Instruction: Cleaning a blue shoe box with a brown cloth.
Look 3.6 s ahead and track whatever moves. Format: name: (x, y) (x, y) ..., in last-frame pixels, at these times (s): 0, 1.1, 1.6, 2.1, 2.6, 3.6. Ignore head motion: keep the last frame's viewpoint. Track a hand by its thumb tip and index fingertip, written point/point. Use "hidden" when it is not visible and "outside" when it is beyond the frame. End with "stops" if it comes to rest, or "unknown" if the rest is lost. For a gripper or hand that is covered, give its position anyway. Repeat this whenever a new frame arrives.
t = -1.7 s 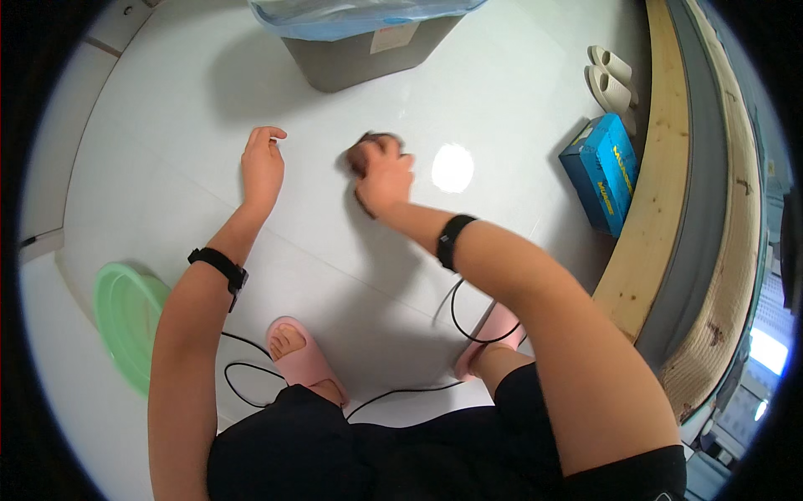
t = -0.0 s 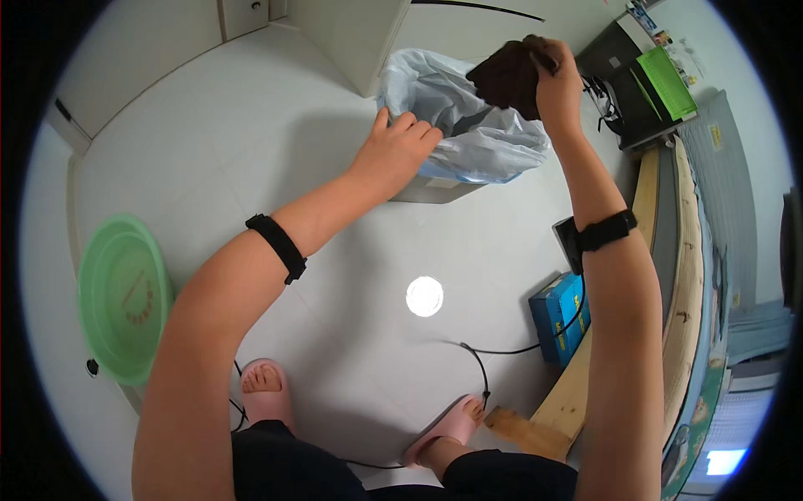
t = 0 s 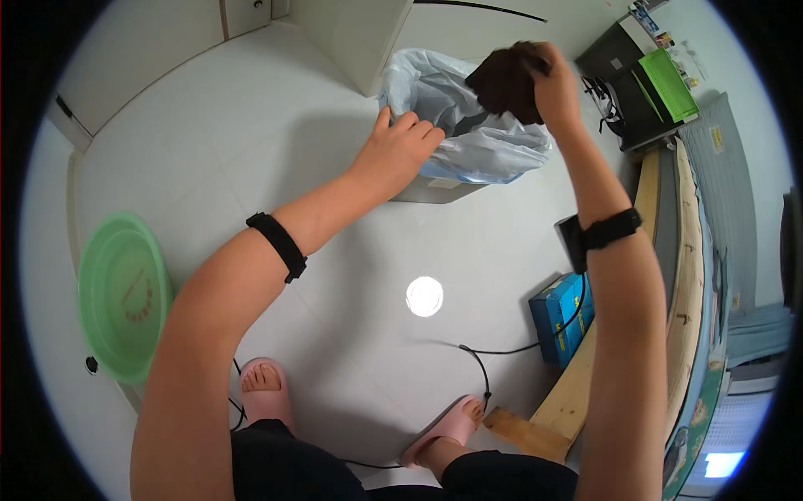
brown cloth: (506, 81) (404, 291) (378, 380) (421, 291) (409, 363) (396, 411)
left hand: (416, 146)/(429, 135) (355, 200)/(371, 193) (352, 210)/(369, 205) (371, 223)/(389, 221) (362, 227)/(379, 227) (377, 284)/(385, 288)
right hand: (522, 61)/(523, 48) (409, 314)/(390, 292) (386, 400)/(367, 384) (427, 301)/(418, 287) (409, 371)/(406, 365) (399, 429)/(386, 428)

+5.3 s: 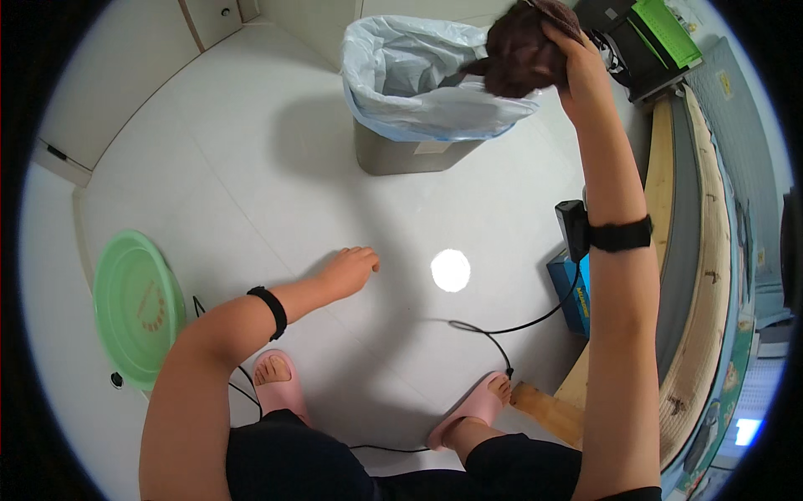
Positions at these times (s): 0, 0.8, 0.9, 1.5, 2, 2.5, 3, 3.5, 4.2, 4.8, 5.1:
brown cloth: (524, 53) (453, 261) (446, 280) (457, 245) (418, 271) (465, 261) (464, 262) (461, 262) stops
left hand: (363, 267)/(371, 271) (361, 274)/(369, 275) (361, 274)/(370, 275) (358, 254)/(367, 255) (362, 291)/(375, 287) (379, 321)/(408, 309) (386, 293)/(394, 286) (384, 320)/(390, 312) (380, 312)/(385, 310) (417, 60)/(420, 54) (407, 54)/(398, 52)
right hand: (547, 28)/(539, 17) (484, 237)/(472, 219) (460, 265)/(449, 243) (461, 247)/(455, 235) (418, 270)/(419, 255) (462, 254)/(464, 242) (460, 256)/(461, 243) (459, 256)/(459, 241) stops

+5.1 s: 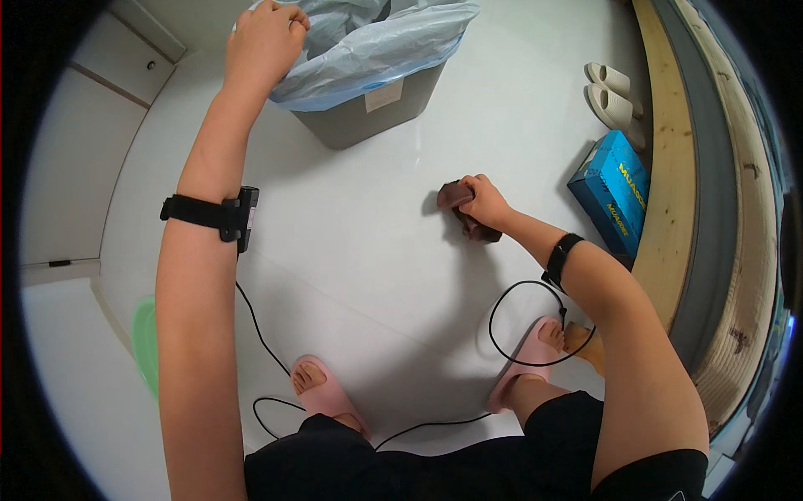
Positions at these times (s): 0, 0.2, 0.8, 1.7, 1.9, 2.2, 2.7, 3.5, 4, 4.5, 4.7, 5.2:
brown cloth: (463, 209) (429, 209) (503, 161) (514, 140) (372, 210) (298, 130) (309, 233) (365, 241) (575, 290) (386, 264) (549, 237) (316, 243)
left hand: (302, 24)/(295, 27) (279, 22)/(286, 13) (296, 152)/(297, 148) (275, 113)/(270, 103) (232, 142)/(234, 132) (234, 192)/(233, 179) (196, 134)/(193, 121) (253, 130)/(255, 112) (220, 139)/(226, 121) (230, 127)/(234, 111) (201, 154)/(202, 138) (186, 137)/(185, 124)
right hand: (459, 206)/(456, 187) (424, 216)/(415, 204) (495, 175)/(499, 151) (496, 147)/(506, 123) (381, 230)/(363, 216) (298, 142)/(296, 121) (320, 256)/(294, 243) (377, 264)/(354, 246) (558, 283)/(580, 283) (394, 293)/(381, 276) (531, 243)/(546, 231) (321, 265)/(317, 259)

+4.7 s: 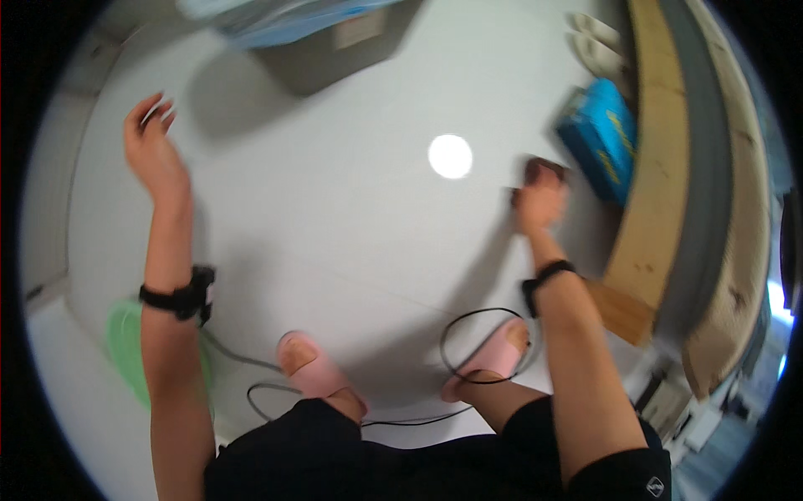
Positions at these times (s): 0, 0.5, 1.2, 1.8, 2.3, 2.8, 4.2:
brown cloth: (537, 182) (287, 203) (570, 214) (578, 219) (439, 223) (583, 222) (562, 101)
blue shoe box: (600, 140) (600, 140) (600, 140) (615, 145) (598, 135) (598, 135) (465, 116)
left hand: (148, 120)/(150, 102) (130, 103)/(128, 89) (429, 123)/(452, 127) (578, 128)/(580, 104) (547, 131)/(552, 120) (481, 116)/(490, 114) (418, 120)/(389, 103)
right hand: (519, 187)/(533, 175) (295, 227)/(290, 220) (572, 206)/(585, 210) (577, 202)/(595, 199) (436, 234)/(429, 224) (591, 200)/(596, 201) (557, 101)/(571, 69)

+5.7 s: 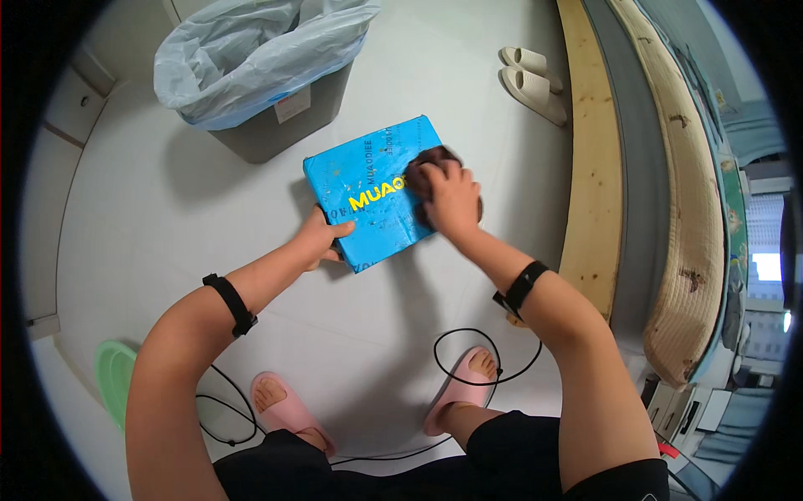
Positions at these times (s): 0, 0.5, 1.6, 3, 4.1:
brown cloth: (434, 183) (431, 164) (399, 159) (374, 175) (359, 187)
right hand: (432, 200)/(424, 169) (432, 176)/(426, 151) (402, 164)/(397, 136) (380, 180)/(359, 167) (365, 194)/(340, 183)

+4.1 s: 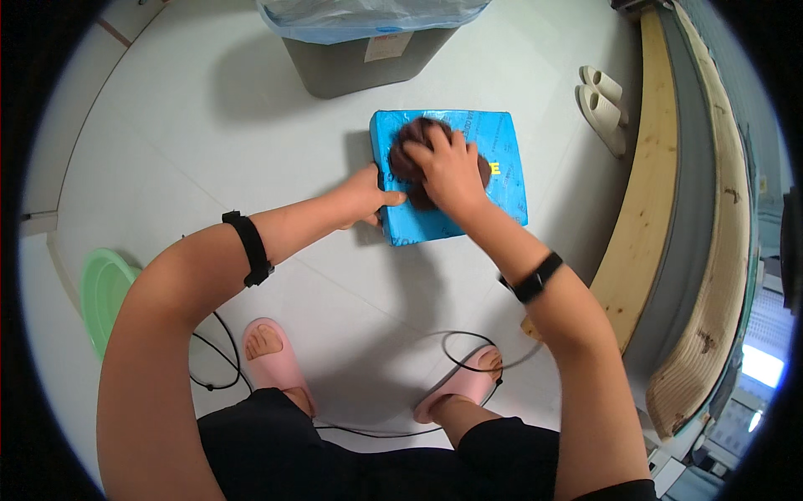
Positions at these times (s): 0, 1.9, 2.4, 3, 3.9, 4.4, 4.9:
brown cloth: (427, 157) (480, 168) (449, 211) (447, 221) (495, 184) stops
left hand: (405, 196)/(393, 167) (391, 153)/(372, 121) (383, 130)/(375, 124) (378, 136)/(378, 132) (371, 169)/(398, 150) (427, 163)/(449, 142) (421, 163)/(449, 143)
right hand: (429, 166)/(408, 146) (473, 170)/(466, 150) (448, 225)/(433, 213) (444, 233)/(434, 222) (487, 187)/(487, 167) stops

